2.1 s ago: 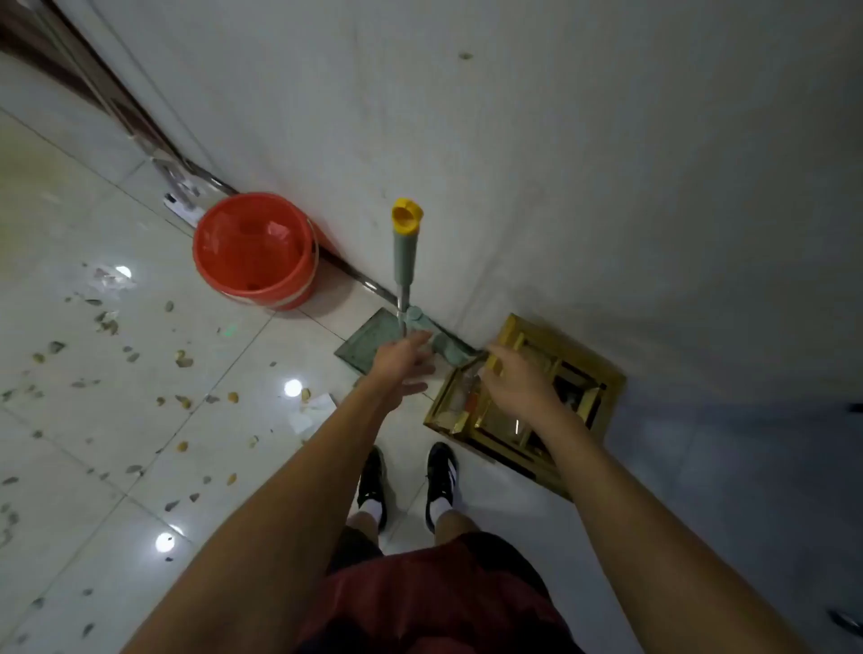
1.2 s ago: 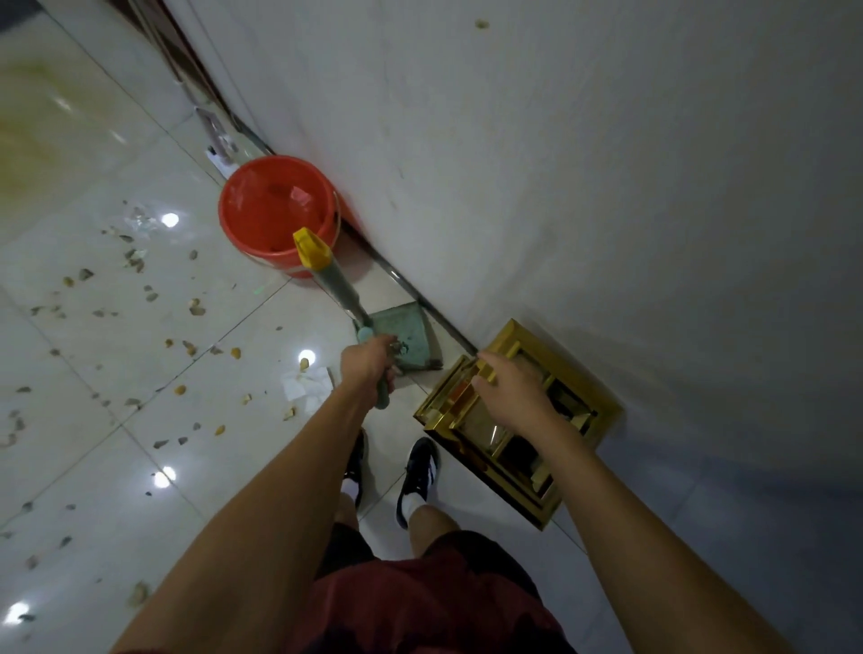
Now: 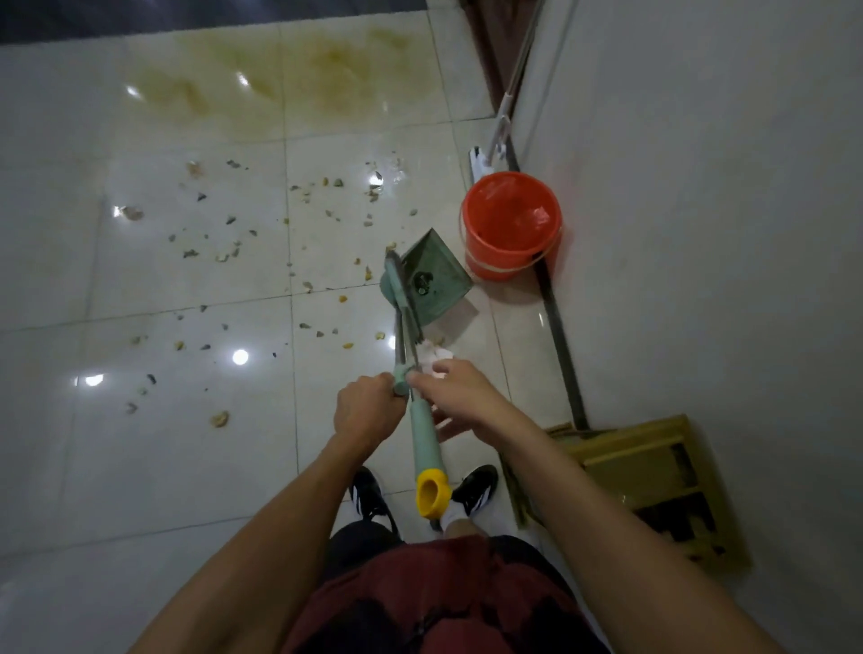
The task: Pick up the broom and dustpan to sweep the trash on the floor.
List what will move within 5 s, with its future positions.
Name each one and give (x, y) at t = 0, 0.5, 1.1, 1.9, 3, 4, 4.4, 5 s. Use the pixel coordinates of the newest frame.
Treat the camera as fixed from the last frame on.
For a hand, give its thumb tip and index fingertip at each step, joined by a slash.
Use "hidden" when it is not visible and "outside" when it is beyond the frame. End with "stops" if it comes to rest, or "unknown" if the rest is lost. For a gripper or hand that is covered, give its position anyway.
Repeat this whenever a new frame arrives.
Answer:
green broom with yellow-tipped handle: (411, 353) (345, 390) (270, 367) (383, 367) (431, 397) (247, 324) (330, 333) (346, 420)
green long-handled dustpan: (426, 283) (336, 306) (222, 285) (278, 369) (309, 369) (192, 363) (225, 376) (229, 406)
crumpled white tissue: (437, 355) (437, 355) (437, 355) (437, 355) (437, 355) (201, 287) (302, 312) (302, 312)
left hand: (400, 390)/(388, 402) (341, 419)/(332, 424) (282, 402)/(276, 413) (260, 427)/(251, 448) (265, 425)/(257, 444) (175, 413)/(153, 436) (199, 398)/(187, 430) (190, 429)/(197, 418)
right hand: (409, 378)/(417, 380) (344, 439)/(337, 435) (295, 425)/(294, 413) (392, 414)/(390, 405) (431, 442)/(428, 442) (264, 356)/(259, 350) (348, 366)/(342, 363) (356, 462)/(349, 460)

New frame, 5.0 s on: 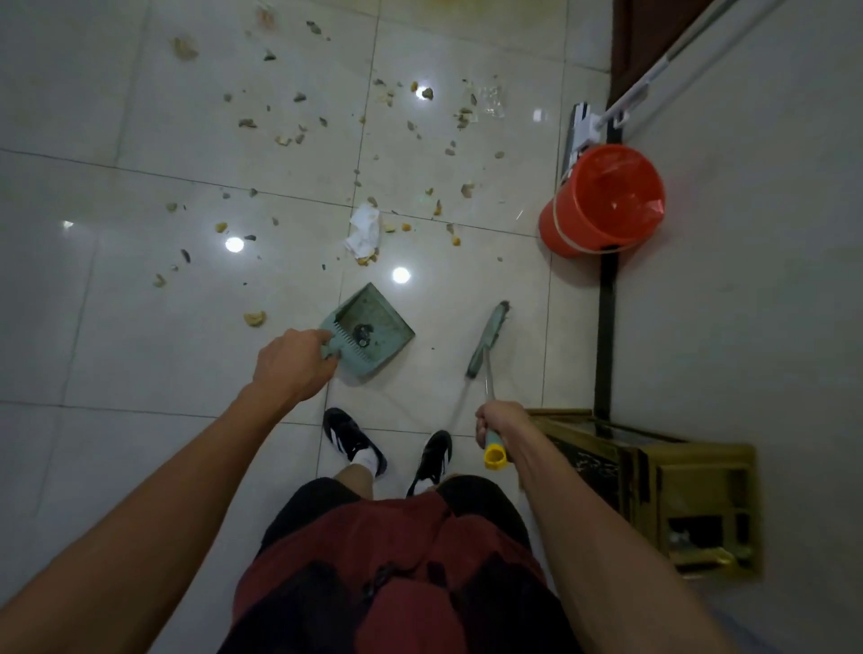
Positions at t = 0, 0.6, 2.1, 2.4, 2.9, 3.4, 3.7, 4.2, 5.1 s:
green broom with yellow-tipped handle: (488, 382) (404, 350) (199, 316) (186, 321) (237, 252) (320, 177) (324, 150) (168, 172) (53, 212)
green long-handled dustpan: (364, 334) (321, 338) (156, 411) (132, 416) (161, 326) (224, 245) (219, 225) (84, 262) outside
curved yellow peel piece: (255, 318) (255, 318) (255, 318) (255, 318) (286, 289) (317, 260) (335, 243) hidden hidden
left hand: (331, 351)/(330, 338) (269, 367)/(276, 366) (138, 460)/(145, 460) (119, 463)/(126, 465) (147, 361)/(154, 370) (207, 272)/(206, 271) (202, 249)/(199, 249) (72, 291)/(75, 292) outside
right hand: (484, 423)/(478, 420) (399, 387)/(397, 383) (257, 321)/(261, 327) (239, 312)/(245, 312) (303, 245)/(300, 247) (378, 179)/(375, 184) (380, 157)/(375, 159) (239, 181)/(242, 181) (114, 211)/(122, 211)

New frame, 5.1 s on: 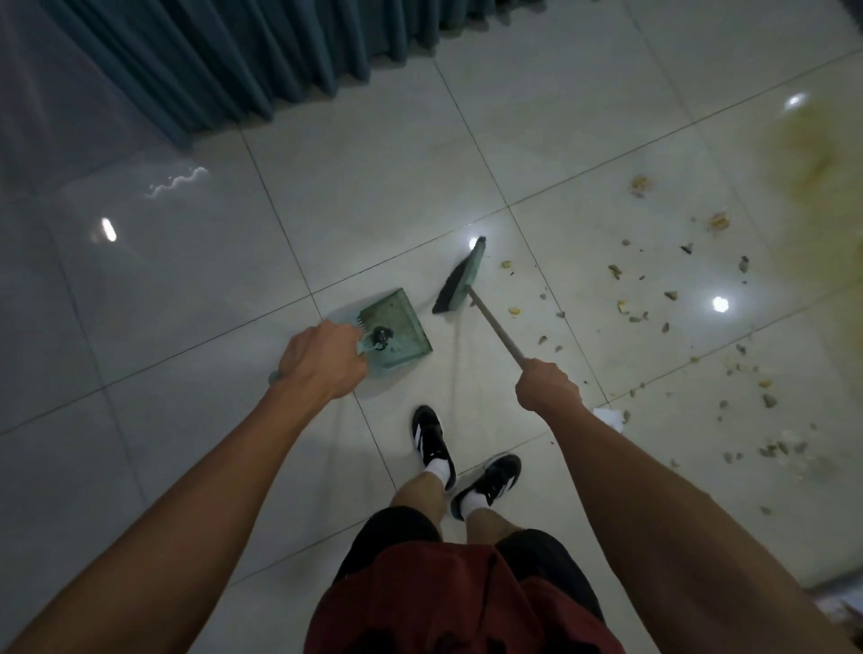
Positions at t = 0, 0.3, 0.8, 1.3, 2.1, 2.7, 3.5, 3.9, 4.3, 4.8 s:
green broom with yellow-tipped handle: (498, 328) (574, 374) (690, 469) (670, 380) (584, 254) (669, 380) (725, 274) (716, 158) (711, 110) (727, 205)
green long-handled dustpan: (383, 336) (456, 350) (580, 392) (585, 363) (512, 199) (625, 276) (682, 196) (680, 81) (690, 49) (725, 79)
small orange snack wrapper: (641, 185) (641, 185) (641, 185) (641, 185) (641, 185) (641, 185) (641, 185) (641, 185) (641, 185) (760, 161)
left hand: (357, 353)/(357, 348) (426, 364)/(425, 363) (556, 392)/(551, 381) (549, 351)/(549, 347) (483, 191)/(481, 193) (603, 265)/(592, 263) (662, 176)/(649, 176) (659, 59)/(649, 66) (665, 33)/(653, 37) (711, 64)/(700, 66)
right hand: (532, 381)/(531, 371) (606, 439)/(602, 429) (704, 540)/(698, 528) (675, 460)/(666, 447) (595, 310)/(592, 305) (665, 449)/(657, 441) (709, 338)/(702, 335) (710, 212)/(704, 214) (703, 157)/(695, 163) (712, 251)/(707, 256)

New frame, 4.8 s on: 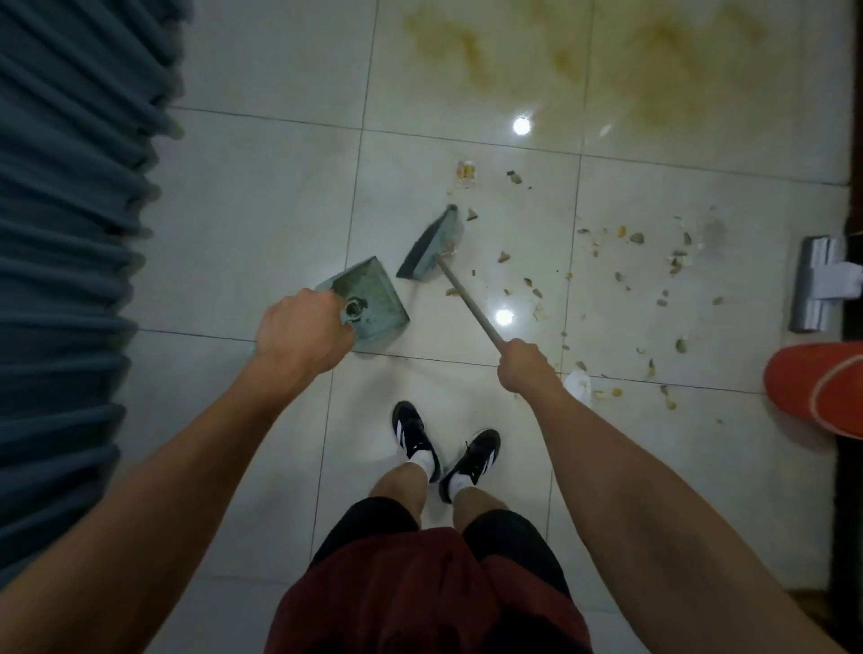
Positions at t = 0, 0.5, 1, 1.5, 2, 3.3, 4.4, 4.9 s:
green broom with yellow-tipped handle: (472, 305) (585, 383) (608, 362) (509, 221) (477, 136) (565, 238) (588, 279) (558, 187)
green long-handled dustpan: (360, 307) (487, 347) (515, 348) (402, 199) (389, 97) (496, 125) (533, 142) (470, 115)
small orange snack wrapper: (450, 251) (536, 302) (556, 318) stops
small orange snack wrapper: (467, 171) (467, 171) (467, 171) (467, 171) (467, 171) (559, 276) (569, 308) (568, 309)
left hand: (337, 322)/(332, 318) (459, 353)/(451, 351) (488, 339)/(476, 342) (367, 202)/(363, 203) (354, 92)/(350, 99) (486, 96)/(485, 93) (533, 103)/(531, 98) (442, 63)/(431, 66)
right hand: (507, 361)/(507, 353) (616, 455)/(611, 445) (634, 445)/(628, 434) (536, 288)/(536, 283) (508, 195)/(509, 193) (547, 301)/(550, 305) (562, 336)/(566, 339) (547, 257)/(547, 261)

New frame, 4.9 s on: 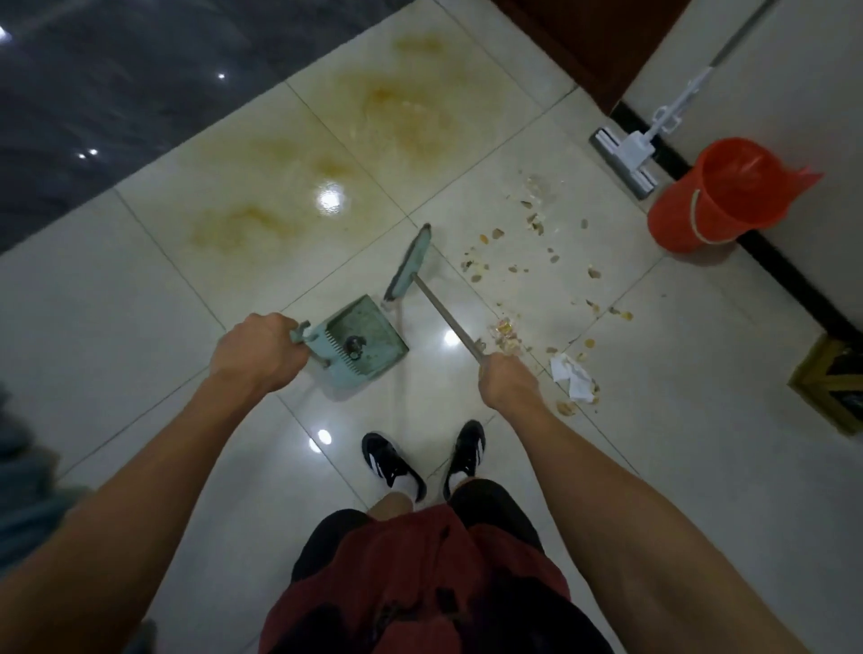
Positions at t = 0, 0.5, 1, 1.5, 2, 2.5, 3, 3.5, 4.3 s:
green broom with yellow-tipped handle: (449, 318) (459, 332) (564, 341) (555, 277) (460, 215) (507, 253) (571, 333) (514, 318) (581, 363)
green long-handled dustpan: (355, 348) (358, 353) (485, 333) (479, 283) (388, 202) (409, 217) (458, 293) (438, 328) (479, 346)
left hand: (305, 340)/(296, 344) (323, 363)/(319, 366) (448, 323)/(439, 326) (438, 264)/(428, 267) (355, 199)/(347, 206) (381, 207)/(379, 208) (423, 282)/(419, 280) (411, 323)/(406, 319) (459, 330)/(453, 323)
right hand: (491, 374)/(491, 371) (500, 375)/(497, 373) (593, 391)/(585, 389) (585, 340)/(580, 337) (486, 260)/(488, 260) (530, 299)/(531, 301) (598, 382)/(593, 374) (545, 376)/(542, 367) (607, 417)/(600, 412)

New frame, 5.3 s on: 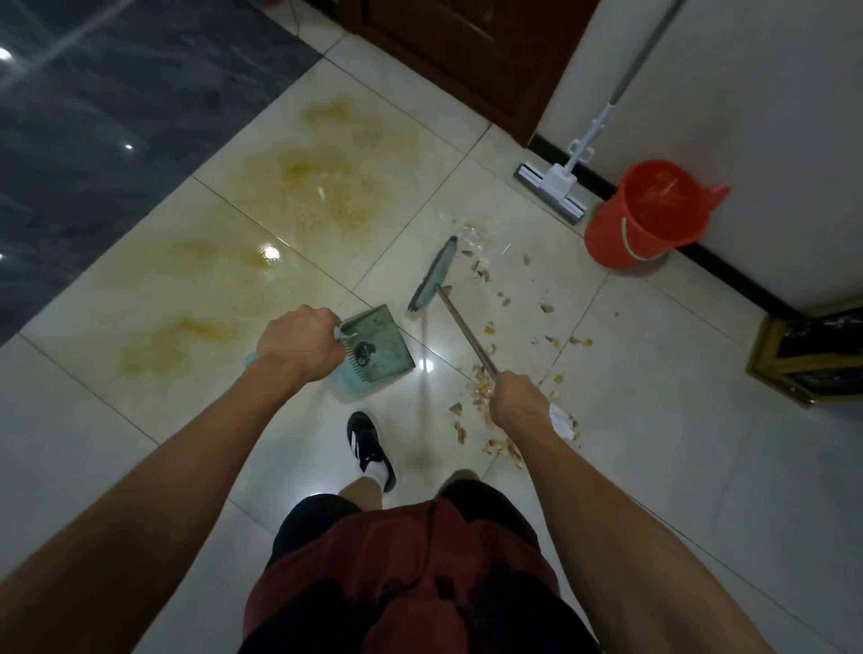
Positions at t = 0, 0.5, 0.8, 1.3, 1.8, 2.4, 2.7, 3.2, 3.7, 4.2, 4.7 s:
green broom with yellow-tipped handle: (468, 333) (454, 259) (473, 206) (500, 200) (517, 296) (490, 281) (456, 263) (469, 310) (510, 387) (560, 373) (579, 276)
green long-handled dustpan: (367, 352) (371, 251) (408, 201) (435, 174) (438, 216) (399, 237) (379, 236) (386, 260) (430, 313) (475, 323) (511, 229)
clear plastic wrapper: (471, 237) (471, 237) (471, 237) (471, 237) (530, 279) (522, 306) (522, 306) (522, 306) (539, 357) (528, 355) (528, 355)
left hand: (335, 341)/(330, 340) (334, 247)/(328, 248) (361, 181)/(354, 191) (406, 158)/(399, 164) (414, 194)/(410, 191) (371, 203)/(367, 200) (345, 203)/(340, 200) (357, 231)/(350, 227) (409, 274)/(408, 270) (464, 277)/(460, 274) (490, 207)/(486, 205)
right hand: (505, 398)/(502, 393) (478, 303)/(481, 302) (494, 244)/(495, 247) (519, 243)/(514, 242) (522, 340)/(522, 342) (494, 338)/(491, 339) (464, 314)/(464, 313) (477, 357)/(476, 357) (509, 445)/(516, 439) (557, 440)/(557, 436) (578, 326)/(573, 328)

